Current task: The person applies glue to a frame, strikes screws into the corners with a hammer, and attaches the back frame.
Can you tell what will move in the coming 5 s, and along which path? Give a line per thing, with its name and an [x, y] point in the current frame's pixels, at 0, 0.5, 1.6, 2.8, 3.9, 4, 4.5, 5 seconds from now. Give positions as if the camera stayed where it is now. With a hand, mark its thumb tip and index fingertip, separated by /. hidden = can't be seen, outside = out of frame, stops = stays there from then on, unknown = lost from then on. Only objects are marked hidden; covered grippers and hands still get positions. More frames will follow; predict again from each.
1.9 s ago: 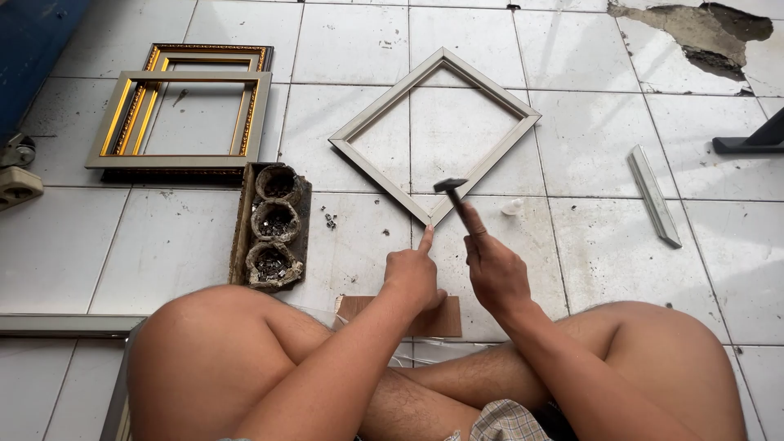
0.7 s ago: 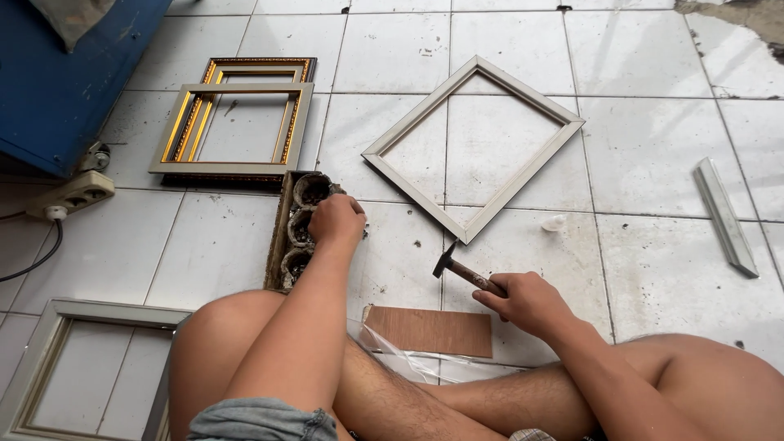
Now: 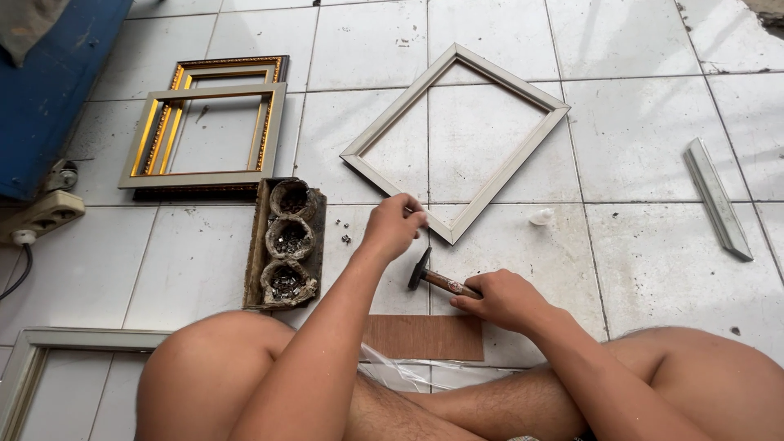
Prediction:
hammer with wooden handle: [454, 287] [449, 284] [449, 283] [450, 283] [449, 283] [449, 283] [448, 281] [499, 227]
small metal frame nail: [416, 213] [445, 220] [450, 222] hidden hidden hidden [453, 224] [453, 224]
left hand: [425, 219]/[424, 215] [448, 228]/[449, 225] [443, 238]/[455, 225] [445, 234]/[447, 232] [446, 234]/[450, 230] [446, 233]/[450, 229] [412, 192]/[414, 184] [442, 229]/[436, 220]
right hand: [456, 297]/[475, 309] [453, 295]/[473, 306] [453, 295]/[471, 307] [451, 294]/[470, 306] [452, 294]/[470, 306] [451, 294]/[470, 306] [461, 298]/[473, 305] [501, 256]/[509, 238]

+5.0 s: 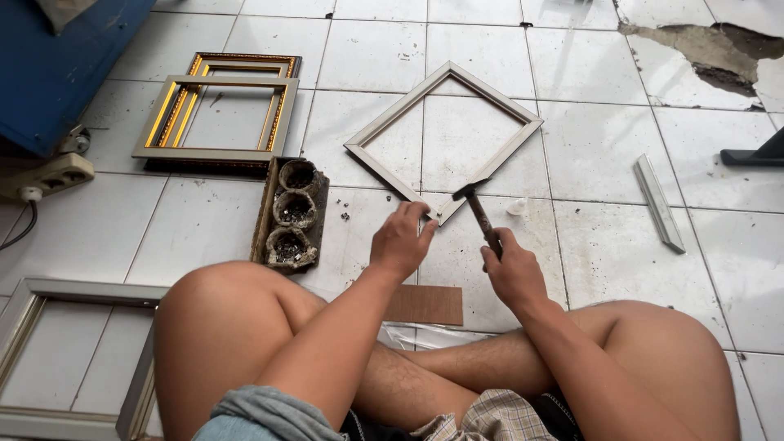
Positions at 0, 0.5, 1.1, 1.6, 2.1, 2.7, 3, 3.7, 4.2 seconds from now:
hammer with wooden handle: [484, 224] [485, 236] [473, 224] [469, 222] [484, 203] [466, 227] [468, 229] [470, 225] [497, 221]
left hand: [433, 220]/[427, 213] [461, 281]/[462, 252] [474, 266]/[461, 243] [475, 272]/[451, 249] [473, 274]/[447, 259] [475, 275]/[446, 262] [471, 276]/[445, 263] [472, 276]/[444, 261] [419, 222]/[403, 212]
right hand: [485, 250]/[492, 235] [496, 258]/[492, 222] [489, 253]/[480, 218] [485, 252]/[470, 219] [492, 237]/[492, 197] [481, 256]/[467, 221] [483, 256]/[469, 221] [482, 254]/[472, 217] [492, 236]/[495, 262]

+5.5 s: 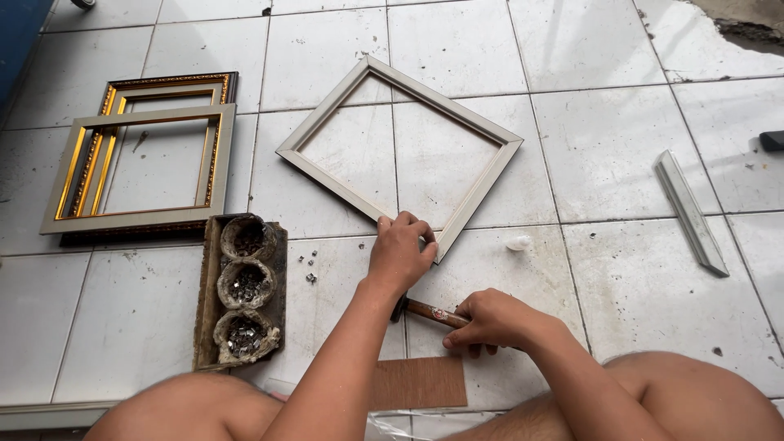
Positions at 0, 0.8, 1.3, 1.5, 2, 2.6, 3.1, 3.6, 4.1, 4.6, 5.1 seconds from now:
grey picture frame: [399, 157] [419, 160] [419, 160] [419, 160] [421, 154] [414, 155] [412, 157] [411, 157] [411, 158] [404, 157] [408, 127]
hammer with wooden handle: [443, 317] [460, 328] [463, 333] [470, 335] stops
small white glue bottle: [519, 244] [519, 244] [519, 244] [519, 244] [519, 244] [519, 244] [519, 244] [519, 244] [519, 244] [519, 244] [475, 253]
left hand: [432, 246]/[431, 245] [433, 306]/[432, 309] [398, 266]/[397, 268] [411, 256]/[407, 254] [418, 240]/[417, 250] [426, 236]/[432, 265] [426, 237]/[431, 269] [425, 240]/[427, 270] [426, 239]/[429, 271] [417, 238]/[418, 265] [418, 226]/[412, 257]
right hand: [448, 345]/[466, 347] [470, 325]/[460, 296] [472, 293]/[473, 284] [472, 270]/[477, 270] [461, 242]/[460, 260] [446, 244]/[450, 265] [443, 247]/[447, 267] [440, 248]/[445, 269] [444, 246]/[446, 265] [505, 239]/[515, 220] [460, 267]/[469, 256]

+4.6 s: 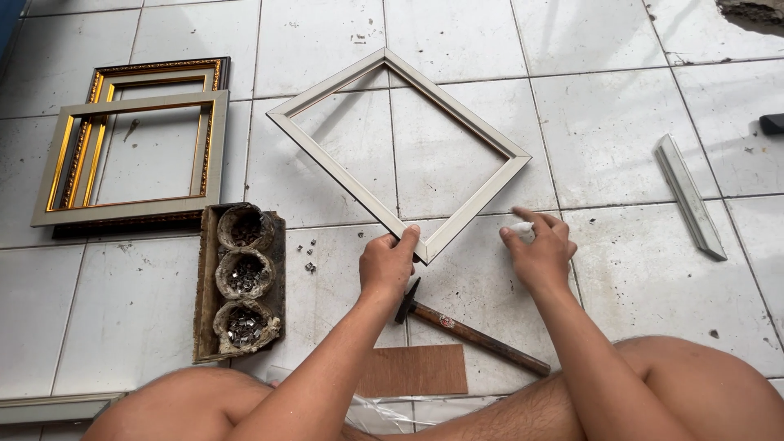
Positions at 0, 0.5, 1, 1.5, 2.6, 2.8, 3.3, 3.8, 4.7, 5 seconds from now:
grey picture frame: [401, 149] [403, 118] [415, 97] [419, 98] [420, 98] [415, 100] [399, 125] [411, 149] [405, 148] [405, 147]
small white glue bottle: [522, 230] [475, 251] [464, 259] [464, 259] [462, 259] [494, 238] [531, 229] stops
right hand: [506, 233]/[516, 213] [460, 265]/[469, 253] [448, 273]/[459, 266] [446, 272]/[459, 266] [444, 266]/[460, 275] [466, 234]/[473, 241] [539, 255]/[579, 243] [445, 231]/[450, 254] [440, 231]/[443, 254] [439, 230]/[442, 256]

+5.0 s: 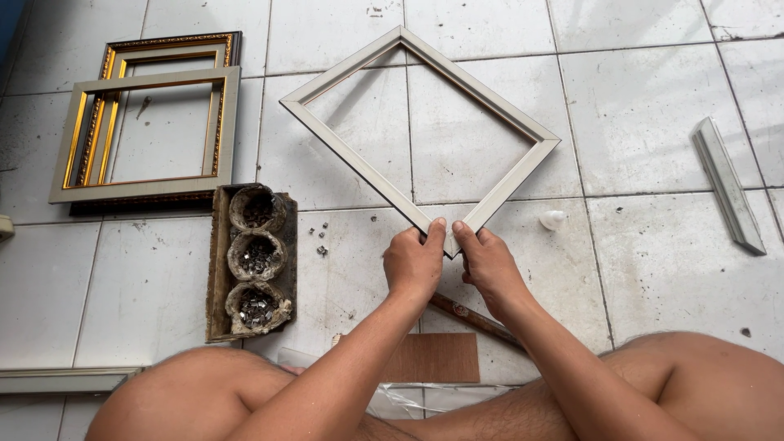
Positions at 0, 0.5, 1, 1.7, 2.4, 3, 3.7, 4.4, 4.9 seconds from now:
small white glue bottle: [552, 219] [552, 219] [552, 219] [552, 219] [498, 232] [475, 251] [472, 252] [473, 251] [487, 242]
left hand: [437, 222]/[436, 255] [437, 221]/[435, 254] [437, 221]/[436, 255] [424, 219]/[424, 241] [427, 229]/[430, 247] stops
right hand: [455, 221]/[457, 247] [455, 221]/[457, 248] [455, 222]/[457, 248] [516, 222]/[512, 229] [476, 242]/[481, 235] [458, 258]/[471, 262] [455, 257]/[469, 272] [455, 255]/[469, 271] [471, 241]/[471, 250]

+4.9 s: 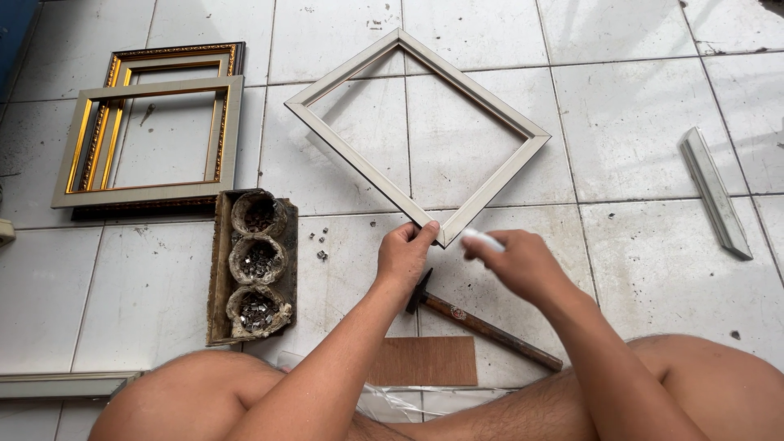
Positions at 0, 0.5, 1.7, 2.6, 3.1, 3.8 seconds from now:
grey picture frame: [418, 132] [421, 132] [449, 77] [499, 7] [515, 1] [429, 19]
small white glue bottle: [485, 241] [571, 214] stops
left hand: [433, 226]/[431, 243] [445, 219]/[439, 239] [461, 223]/[448, 247] [500, 220]/[470, 240] [485, 207]/[488, 214] [476, 219]/[479, 232]
right hand: [470, 241]/[470, 251] [552, 239]/[591, 232] [481, 212]/[479, 233] [516, 212]/[511, 224] [506, 198]/[510, 223] [487, 203]/[497, 239]

